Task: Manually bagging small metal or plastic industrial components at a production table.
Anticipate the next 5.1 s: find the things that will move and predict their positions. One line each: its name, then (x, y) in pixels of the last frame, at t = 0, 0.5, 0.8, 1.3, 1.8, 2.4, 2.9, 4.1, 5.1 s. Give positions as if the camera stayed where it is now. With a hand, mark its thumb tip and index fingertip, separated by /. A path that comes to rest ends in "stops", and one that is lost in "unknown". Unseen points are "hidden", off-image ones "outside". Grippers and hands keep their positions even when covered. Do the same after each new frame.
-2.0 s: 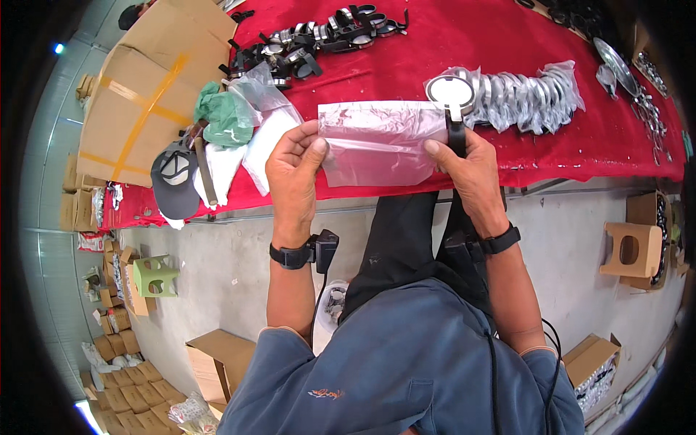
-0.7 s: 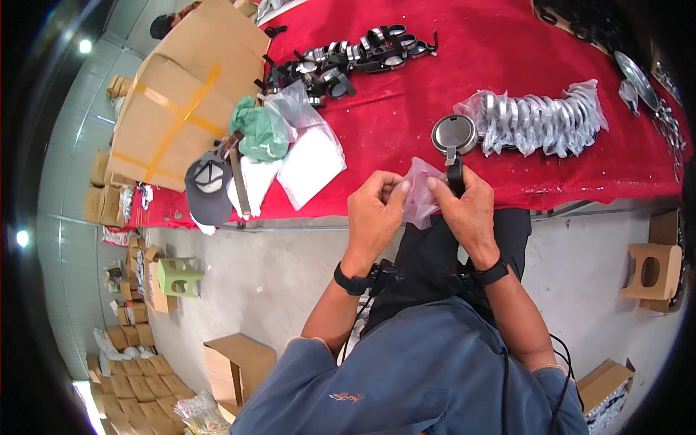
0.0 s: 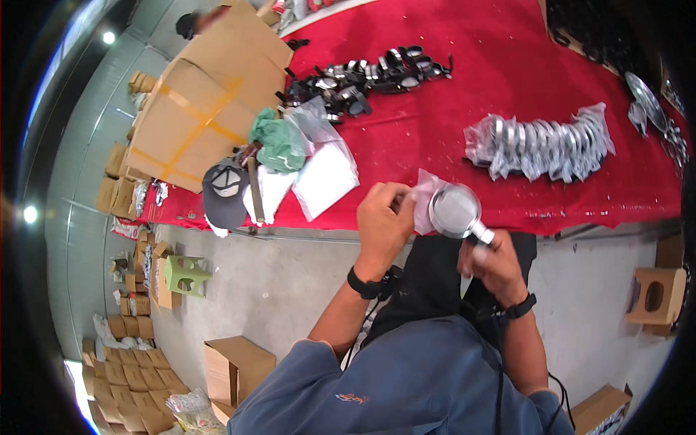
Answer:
round steel lid with black handle: (455, 212) (446, 198) (428, 203) (404, 189) (348, 200) (337, 231) (379, 202) (469, 130) (481, 130)
clear plastic bag: (428, 200) (417, 182) (417, 195) (385, 188) (325, 210) (337, 231) (386, 210) (467, 133) (478, 134)
left hand: (412, 193)/(407, 192) (423, 205)/(424, 192) (420, 208)/(425, 197) (402, 209)/(406, 198) (351, 234)/(359, 222) (357, 259)/(355, 246) (390, 243)/(379, 220) (480, 148)/(457, 135) (337, 126)/(338, 119)
right hand: (471, 248)/(471, 259) (446, 234)/(452, 247) (434, 231)/(441, 234) (411, 225)/(421, 227) (372, 238)/(378, 234) (360, 246)/(363, 247) (388, 239)/(393, 239) (536, 177)/(550, 166) (522, 188)/(526, 181)

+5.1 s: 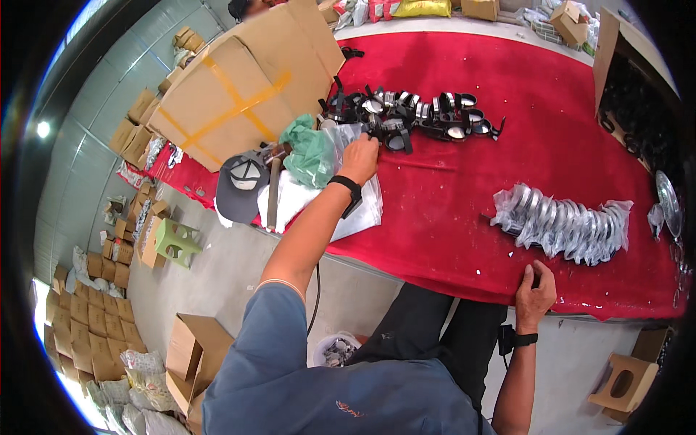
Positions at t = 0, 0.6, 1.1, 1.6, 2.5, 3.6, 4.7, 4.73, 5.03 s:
round steel lid with black handle: hidden (375, 122) (409, 279) (437, 315) (483, 265) (490, 215) (521, 225) (522, 227) (506, 246)
clear plastic bag: (343, 141) (343, 141) (343, 141) (343, 141) (341, 147) (439, 254) (440, 263) (442, 267) (447, 254)
left hand: (374, 155)/(376, 148) (372, 124)/(376, 122) (403, 268)/(414, 268) (380, 200)/(370, 184) (314, 137)/(320, 143) (438, 282)/(434, 260) (416, 255)/(411, 254) (418, 257)/(413, 256) (431, 245)/(426, 243)
right hand: (532, 268)/(537, 262) (531, 268)/(537, 260) (455, 298)/(429, 308) (454, 358)/(433, 362) (495, 312)/(476, 311) (455, 251)/(463, 241) (479, 254)/(486, 246) (481, 254)/(488, 247) (493, 287)/(486, 292)

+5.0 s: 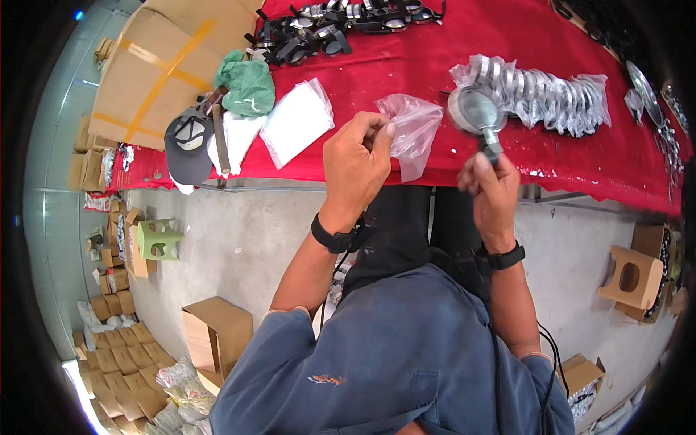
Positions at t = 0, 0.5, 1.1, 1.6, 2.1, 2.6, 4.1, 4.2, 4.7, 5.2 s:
round steel lid with black handle: (476, 110) (449, 140) (415, 148) (445, 119) (424, 50) (472, 69) (449, 69) stops
clear plastic bag: (411, 130) (427, 110) (403, 132) (433, 127) (414, 58) (465, 72) (446, 71) stops
round steel lid with black handle: hidden hidden hidden hidden hidden hidden (405, 76) (401, 105) (424, 140) (427, 132)
clear plastic bag: hidden hidden hidden hidden hidden hidden (289, 122) (289, 122) (289, 122) (273, 91)
left hand: (390, 125)/(385, 124) (409, 130)/(405, 130) (423, 153)/(416, 155) (424, 168)/(414, 172) (415, 97)/(405, 91) (445, 96)/(450, 92) (412, 139)/(415, 124) (414, 165)/(416, 150) (290, 125)/(283, 121) (272, 96)/(274, 98)
right hand: (475, 156)/(469, 166) (462, 172)/(457, 191) (414, 192)/(429, 196) (422, 169)/(426, 156) (464, 142)/(472, 128) (486, 146)/(489, 140) (405, 125)/(404, 114) (403, 146)/(400, 144) (443, 176)/(420, 173) (443, 170)/(428, 179)

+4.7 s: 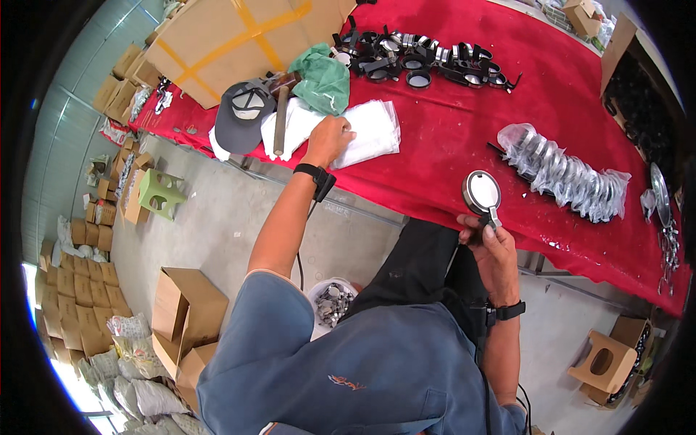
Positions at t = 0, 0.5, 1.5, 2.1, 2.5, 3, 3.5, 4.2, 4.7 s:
round steel lid with black handle: (482, 192) (486, 186) (514, 178) (521, 178) (523, 153) (537, 136) (543, 149) (487, 135) (424, 156)
clear plastic bag: (367, 132) (363, 99) (330, 59) (324, 62) (416, 89) (502, 161) (495, 169) (462, 209) (387, 235)
left hand: (352, 134)/(346, 128) (355, 102)/(354, 104) (308, 58)/(316, 52) (300, 59)/(311, 47) (385, 72)/(400, 72) (486, 165)/(486, 168) (468, 144)/(469, 146) (445, 177)/(465, 188) (359, 227)/(359, 219)
right hand: (489, 227)/(467, 219) (490, 222)/(473, 226) (508, 210)/(498, 212) (513, 210)/(503, 210) (506, 188)/(499, 187) (511, 167)/(508, 156) (536, 182)/(525, 172) (475, 194)/(475, 174) (423, 217)/(423, 194)

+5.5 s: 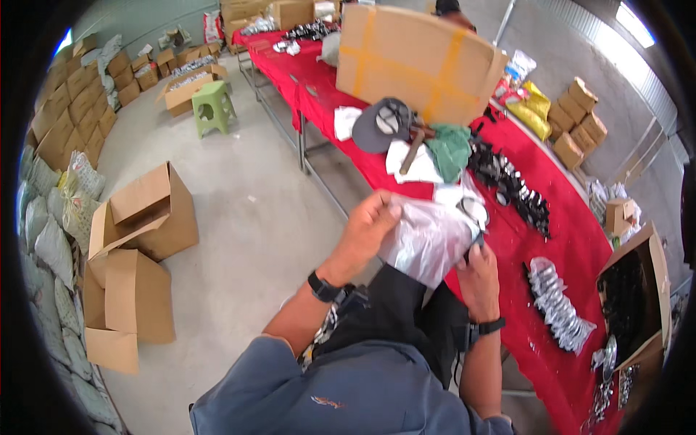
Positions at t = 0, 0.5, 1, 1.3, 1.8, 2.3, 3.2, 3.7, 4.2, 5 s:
round steel lid with black handle: (471, 213) (453, 189) (448, 191) (449, 195) (451, 206) (424, 211) (405, 210) (418, 205) (424, 208) (411, 211)
clear plastic bag: (426, 239) (409, 222) (420, 205) (416, 208) (421, 227) (413, 237) (382, 242) (387, 239) (389, 243) (380, 229)
left hand: (398, 208)/(402, 207) (390, 194)/(393, 192) (394, 180)/(401, 181) (386, 185)/(391, 186) (382, 201)/(373, 193) (414, 237)/(410, 239) (382, 239)/(377, 243) (373, 245)/(370, 240) (371, 241)/(366, 235) (372, 223)/(366, 222)
right hand: (473, 245)/(463, 232) (446, 224)/(442, 214) (439, 218)/(436, 207) (438, 224)/(439, 220) (436, 232)/(439, 228) (410, 238)/(415, 235) (392, 239)/(394, 232) (403, 232)/(406, 226) (406, 235)/(409, 229) (395, 238)/(398, 235)

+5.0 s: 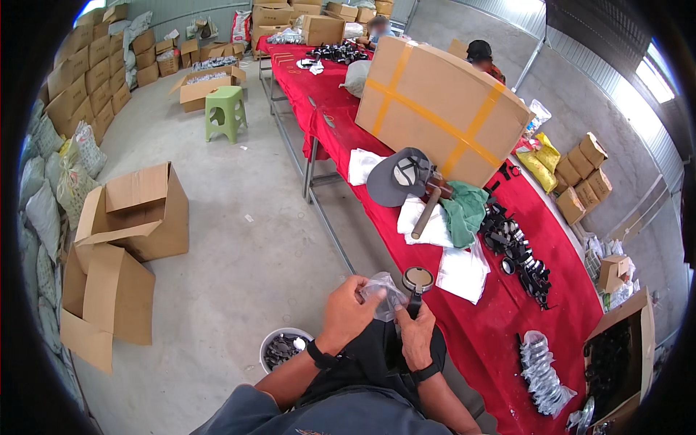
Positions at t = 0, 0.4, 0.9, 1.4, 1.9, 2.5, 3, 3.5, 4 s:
round steel lid with black handle: (418, 281) (429, 275) (430, 271) (399, 302) (388, 295) (391, 292) (396, 287) (417, 276) (398, 269)
clear plastic bag: (383, 296) (385, 288) (390, 286) (397, 289) (396, 278) (398, 281) (399, 286) (413, 282) (398, 276)
left hand: (377, 291)/(370, 287) (372, 302)/(366, 287) (375, 286)/(375, 280) (383, 278)/(381, 273) (396, 299)/(401, 291) (394, 303)/(403, 296) (400, 312)/(408, 305) (397, 304)/(393, 301) (397, 304)/(394, 289)
right hand: (397, 306)/(400, 302) (408, 298)/(409, 297) (410, 294)/(412, 289) (414, 327)/(408, 334) (382, 326)/(390, 329) (384, 329)/(393, 325) (390, 324)/(394, 317) (405, 310)/(407, 302) (390, 311)/(391, 294)

